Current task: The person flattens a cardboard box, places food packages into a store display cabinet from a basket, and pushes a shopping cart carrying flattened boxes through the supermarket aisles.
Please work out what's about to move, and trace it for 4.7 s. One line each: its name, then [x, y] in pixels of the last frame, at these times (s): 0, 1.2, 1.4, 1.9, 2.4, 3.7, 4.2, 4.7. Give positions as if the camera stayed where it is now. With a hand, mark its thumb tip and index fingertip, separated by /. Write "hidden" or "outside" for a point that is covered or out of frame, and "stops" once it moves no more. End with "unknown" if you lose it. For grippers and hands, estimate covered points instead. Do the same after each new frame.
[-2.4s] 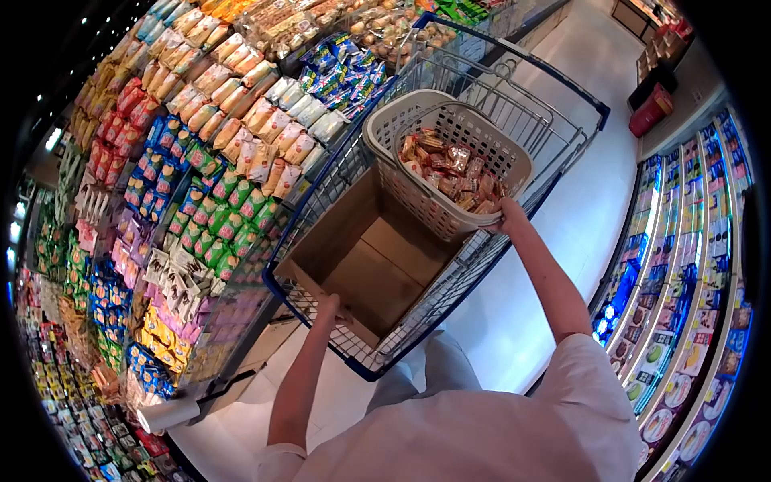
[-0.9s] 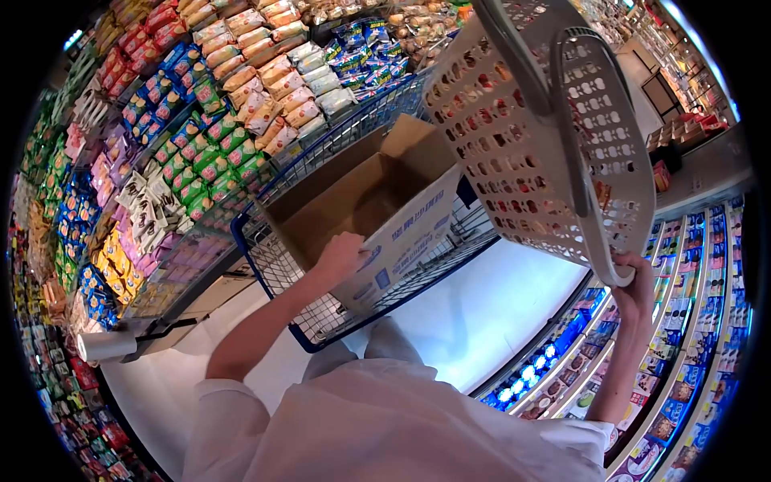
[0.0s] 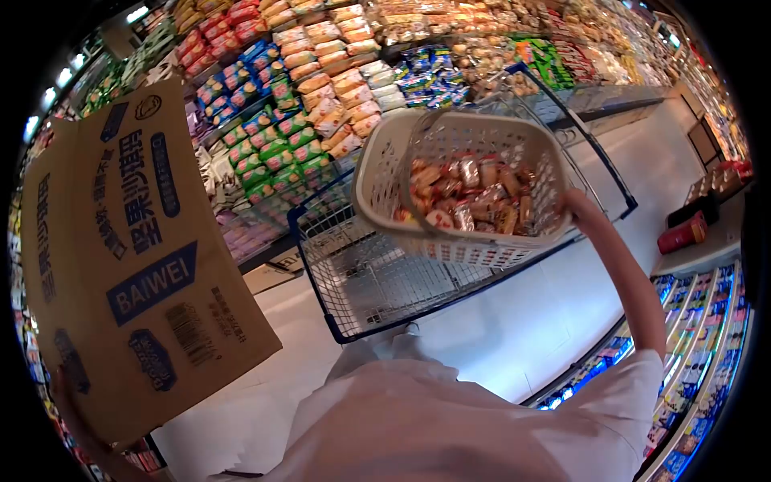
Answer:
brown Baiwei cardboard box: [135, 259] [234, 157] [268, 143] [298, 243] [279, 258] [305, 258] [338, 287] [355, 275]
strip of red packing tape: hidden hidden hidden [304, 254] [284, 272] [303, 269] [324, 288] [333, 262]
left hand: [59, 371]/[64, 365] [185, 284]/[200, 259] [197, 277]/[219, 252] [218, 287]/[209, 280] [246, 236]/[226, 227] [297, 212]/[289, 191] [349, 255]/[347, 218] [350, 308]/[361, 301]
right hand: [556, 210]/[554, 205] [440, 197]/[429, 200] [432, 158]/[413, 157] [358, 218]/[364, 175] [340, 249]/[330, 219] [352, 250]/[358, 231] [372, 319]/[390, 311] [398, 273]/[430, 247]

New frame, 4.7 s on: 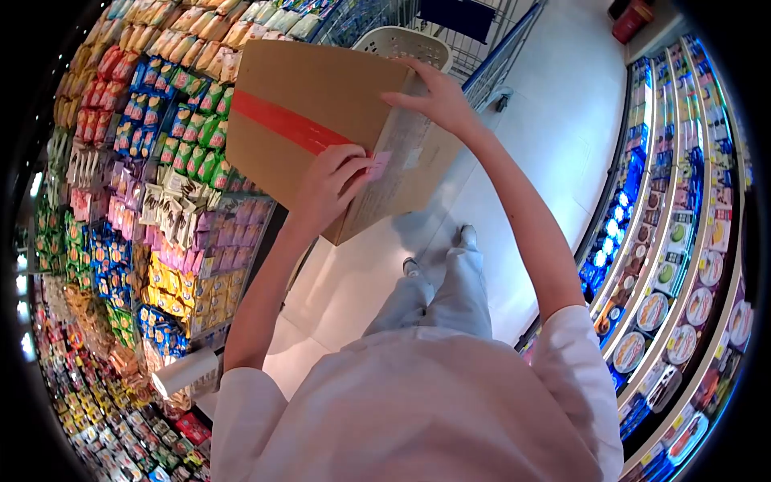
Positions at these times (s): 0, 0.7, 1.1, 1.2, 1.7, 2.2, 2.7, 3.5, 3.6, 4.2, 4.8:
brown Baiwei cardboard box: [343, 133] [356, 61] [345, 36] [335, 32] [344, 46] [370, 57] [374, 55] [385, 56] stops
strip of red packing tape: [311, 135] [319, 74] [325, 52] [327, 49] [330, 58] [343, 62] [344, 60] [348, 57] stops
left hand: [364, 174]/[369, 154] [351, 130]/[367, 104] [370, 96]/[383, 75] [377, 88]/[375, 72] [374, 95]/[379, 81] [373, 100]/[380, 80] [370, 106]/[383, 80] [369, 104]/[393, 90] stops
right hand: [387, 99]/[402, 61] [387, 49]/[388, 27] [404, 25]/[400, 9] [406, 20]/[400, 3] [401, 26]/[396, 8] [400, 27]/[400, 15] [402, 24]/[400, 13] [406, 21]/[410, 7] stops

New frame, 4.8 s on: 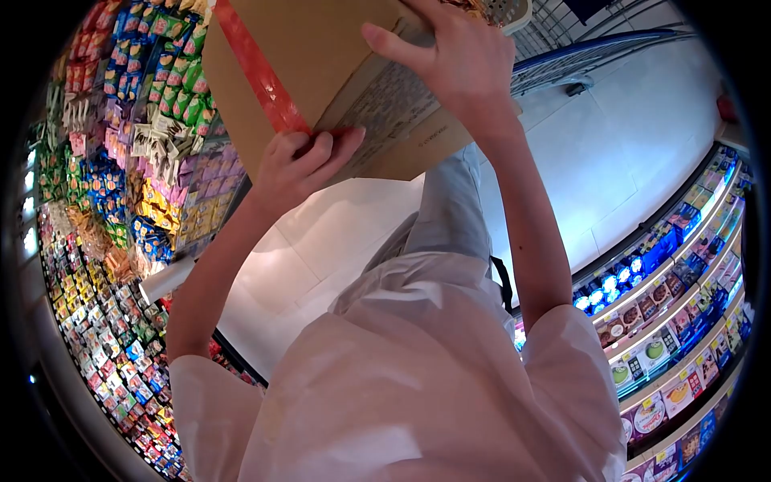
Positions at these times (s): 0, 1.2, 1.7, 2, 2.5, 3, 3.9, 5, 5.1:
brown Baiwei cardboard box: [337, 82] [337, 82] [346, 85] [345, 91] [347, 92] [346, 97] [327, 97] [325, 160] [332, 165]
strip of red packing tape: [271, 93] [274, 93] [271, 98] [270, 103] [270, 99] [269, 104] [278, 118] [284, 168] [285, 170]
left hand: [313, 145]/[353, 135] [318, 150]/[348, 138] [329, 148]/[349, 137] [342, 152]/[346, 142] [312, 164]/[329, 136] [340, 157]/[346, 148] [357, 150]/[347, 145] [346, 171]/[337, 175] [357, 175]/[343, 178]
right hand: [371, 34]/outside [370, 35]/outside [370, 33]/outside [369, 34]/outside [371, 32]/outside [367, 34]/outside [352, 53]/[392, 3] [274, 127]/[251, 108] [274, 132]/[252, 112]

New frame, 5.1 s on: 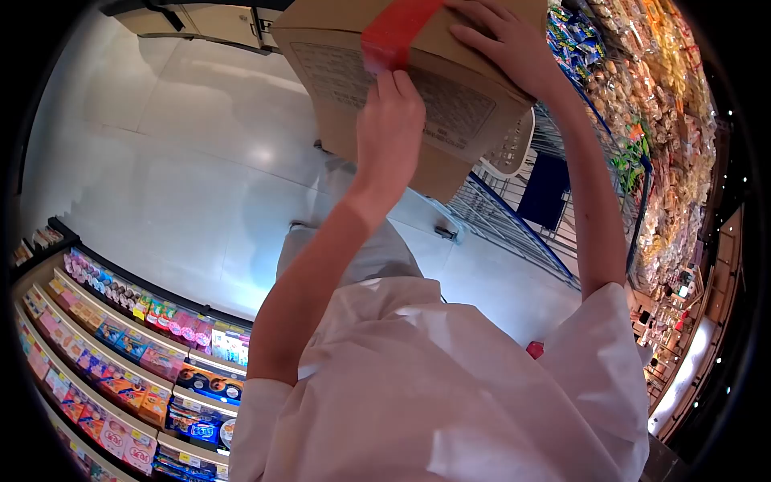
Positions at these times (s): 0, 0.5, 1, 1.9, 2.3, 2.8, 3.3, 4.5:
brown Baiwei cardboard box: [416, 82] [411, 65] [411, 70] [411, 72] [416, 70] [415, 70] [416, 69] [416, 45]
strip of red packing tape: [393, 34] [392, 23] [392, 25] [388, 25] [389, 24] [386, 28] [387, 27] [372, 15]
left hand: [402, 105]/[402, 95] [383, 83]/[378, 80] [402, 91]/[393, 90] [394, 89]/[385, 85] [397, 88]/[395, 87] [390, 94]/[379, 93] [390, 85]/[389, 87] [311, 5]/outside
right hand: [461, 33]/[460, 7] [454, 33]/[444, 5] stops

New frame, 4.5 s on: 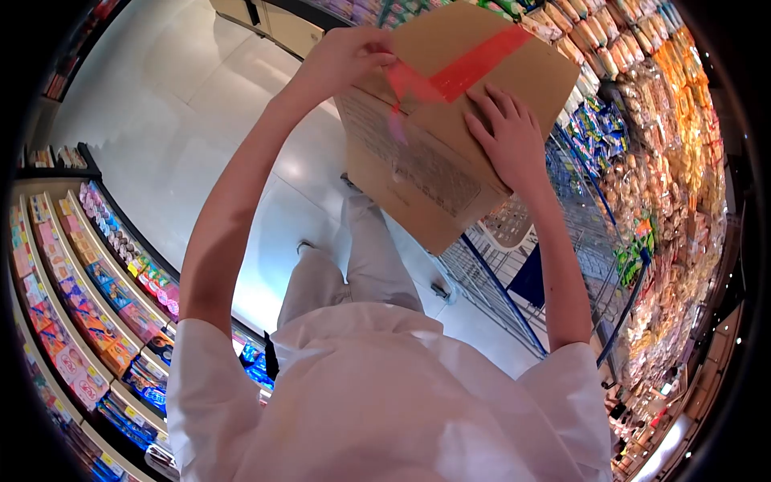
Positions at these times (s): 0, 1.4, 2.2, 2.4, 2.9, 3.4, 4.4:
brown Baiwei cardboard box: [448, 118] [480, 48] [478, 48] [485, 41] [489, 60] [474, 54] [476, 5]
strip of red packing tape: [419, 84] [675, 77] [472, 94] [546, 116] [469, 95] [472, 90] [544, 37]
left hand: [374, 62]/[389, 47] [465, 91]/[458, 32] [398, 75]/[431, 54] [454, 38]/[472, 33] [455, 74]/[461, 69] [416, 67]/[431, 67] outside
right hand: [475, 119]/[479, 97] [656, 68]/[659, 68] [471, 123]/[473, 90] [521, 113]/[515, 104] [468, 116]/[474, 93] [459, 117]/[462, 86] [553, 40]/[556, 39]

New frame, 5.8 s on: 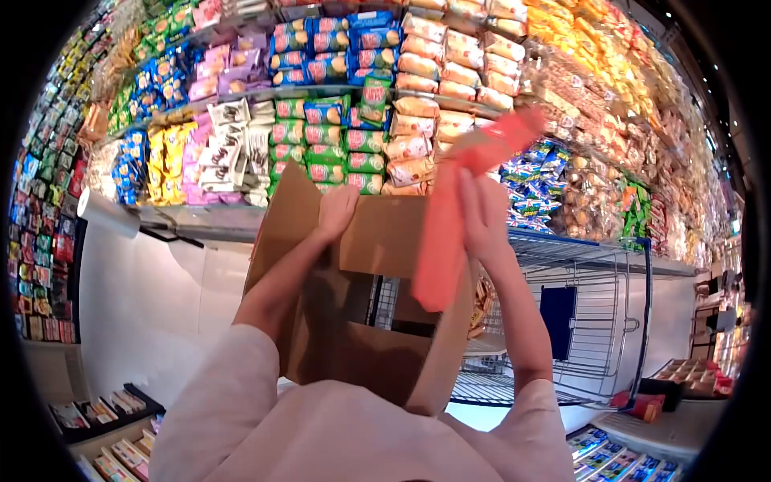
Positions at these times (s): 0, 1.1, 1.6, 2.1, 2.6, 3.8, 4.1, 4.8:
brown Baiwei cardboard box: [361, 295] [402, 313] [406, 365] [114, 435] [120, 385] [46, 215] [46, 177] [66, 103]
strip of red packing tape: [455, 199] [486, 311] [562, 338] [77, 396] [111, 345] [47, 199] [43, 182] [89, 94]
left hand: [355, 193]/[353, 197] [388, 252]/[389, 235] [377, 422]/[391, 363] [160, 461]/[131, 434] [146, 423]/[138, 412] [55, 240]/[50, 234] [50, 207]/[49, 202] [56, 115]/[55, 115]
right hand: [452, 183]/[455, 182] [491, 305]/[500, 301] [576, 330]/[598, 298] [60, 397]/[67, 379] [105, 342]/[111, 340] [46, 210]/[47, 212] [42, 185]/[41, 184] [88, 94]/[90, 95]

